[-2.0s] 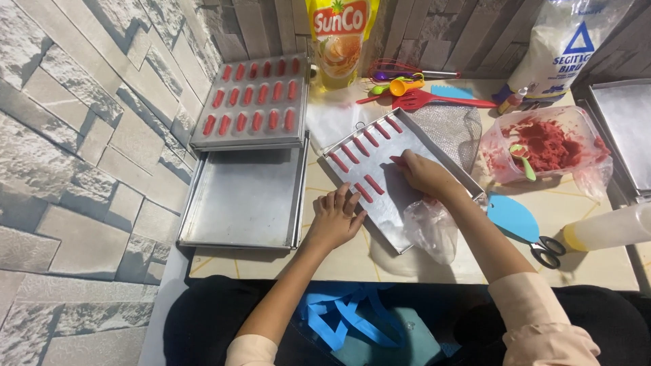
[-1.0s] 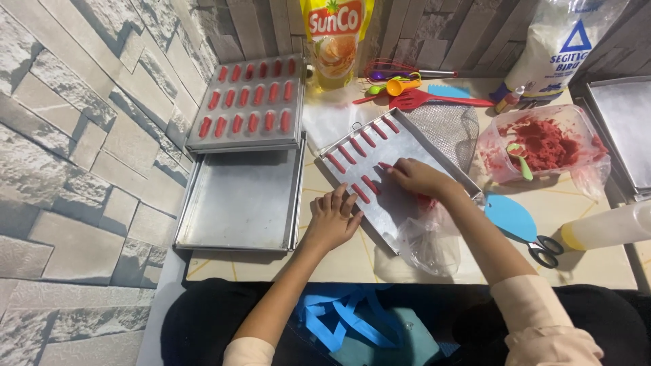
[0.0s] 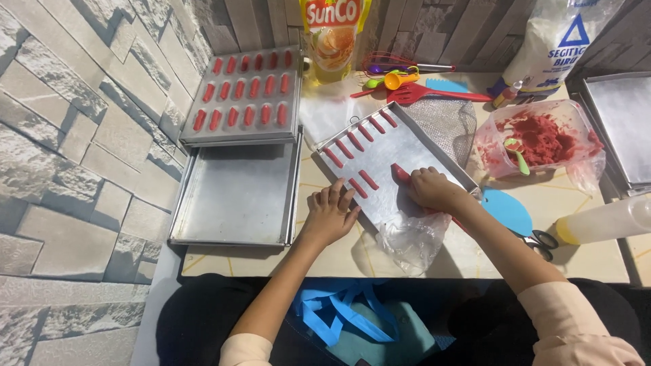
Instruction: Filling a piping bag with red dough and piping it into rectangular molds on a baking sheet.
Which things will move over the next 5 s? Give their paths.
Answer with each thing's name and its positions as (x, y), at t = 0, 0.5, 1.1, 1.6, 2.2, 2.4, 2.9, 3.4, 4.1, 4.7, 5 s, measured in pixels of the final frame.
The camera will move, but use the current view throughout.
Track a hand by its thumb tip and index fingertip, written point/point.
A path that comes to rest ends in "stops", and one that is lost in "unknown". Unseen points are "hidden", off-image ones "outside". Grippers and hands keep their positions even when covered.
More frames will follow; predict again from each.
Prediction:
clear plastic piping bag with red dough: (419, 207) (423, 207) (427, 195) (433, 196) (435, 198) (434, 200) (427, 207) (419, 206) (411, 206) stops
right hand: (408, 190)/(417, 184) (412, 182)/(415, 181) (415, 165)/(412, 171) (414, 171)/(420, 172) (415, 166)/(417, 172) (415, 169)/(417, 171) (392, 173)/(404, 182) (388, 168)/(399, 173) (381, 169)/(393, 174) stops

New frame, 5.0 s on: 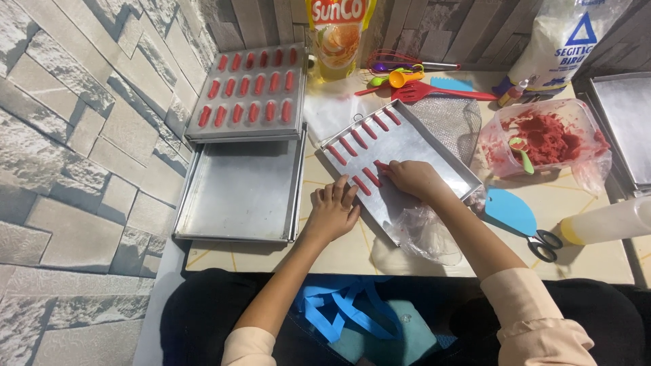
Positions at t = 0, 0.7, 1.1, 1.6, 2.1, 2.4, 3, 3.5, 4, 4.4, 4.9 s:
clear plastic piping bag with red dough: (415, 205) (418, 206) (421, 207) (427, 208) (428, 208) (428, 209) (430, 210) (434, 206) (444, 192) (433, 195) (426, 199)
right hand: (385, 169)/(396, 174) (387, 174)/(398, 179) (387, 177)/(398, 183) (389, 178)/(399, 183) (392, 180)/(401, 186) (394, 182)/(401, 187) (397, 184)/(401, 186) (398, 183)/(404, 187) (421, 167)/(423, 167) (420, 168)/(424, 164) (405, 162)/(414, 163)

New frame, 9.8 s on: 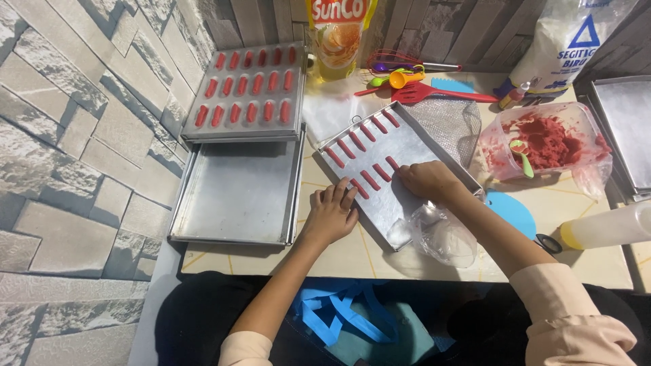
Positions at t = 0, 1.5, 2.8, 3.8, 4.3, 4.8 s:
clear plastic piping bag with red dough: (434, 206) (446, 193) (446, 193) (451, 185) (449, 183) (435, 179)
right hand: (406, 175)/(413, 178) (432, 195)/(454, 173) (432, 168)/(443, 177) (443, 164)/(439, 162) (451, 162)/(440, 159) (455, 157)/(441, 157)

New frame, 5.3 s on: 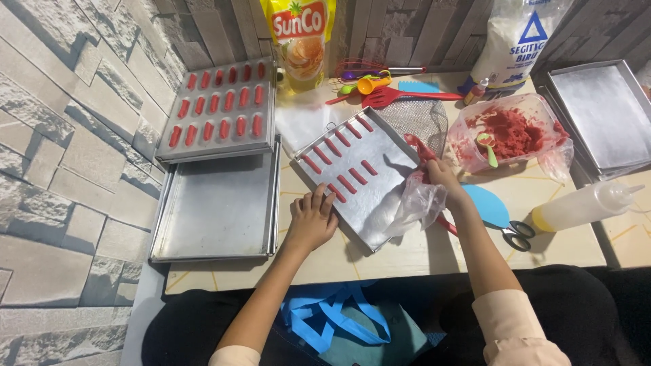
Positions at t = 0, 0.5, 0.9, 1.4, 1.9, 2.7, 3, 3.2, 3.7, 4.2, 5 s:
clear plastic piping bag with red dough: (420, 181) (416, 186) (420, 188) (409, 181) (415, 187) (419, 191) (411, 188) stops
right hand: (425, 163)/(419, 169) (417, 166)/(415, 167) (419, 166)/(411, 164) (419, 157)/(415, 162) (417, 160)/(412, 158) (420, 169)/(413, 167) (412, 165)/(409, 164) (406, 156)/(406, 165) (408, 166)/(411, 162) (415, 157)/(416, 172) (408, 163)/(407, 162)

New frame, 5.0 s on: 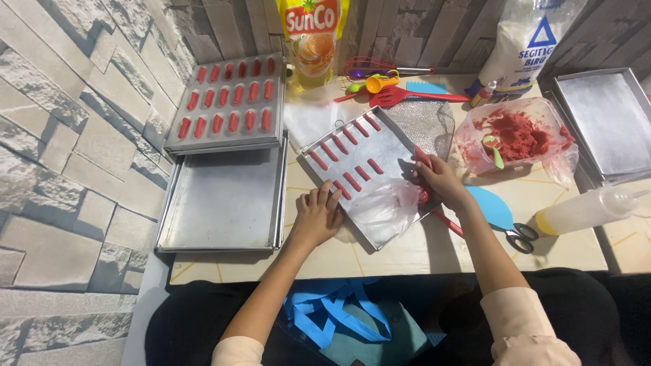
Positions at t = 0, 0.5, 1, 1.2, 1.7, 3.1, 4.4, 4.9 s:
left hand: (338, 214)/(340, 194) (338, 215)/(341, 190) (382, 261)/(400, 244) (380, 255)/(398, 240) (372, 253)/(382, 234) (360, 241)/(369, 227) stops
right hand: (414, 163)/(412, 162) (399, 161)/(410, 165) (390, 159)/(402, 164) (388, 159)/(403, 164) (384, 161)/(400, 166) (387, 164)/(401, 169) (392, 167)/(405, 175) (395, 171)/(409, 177)

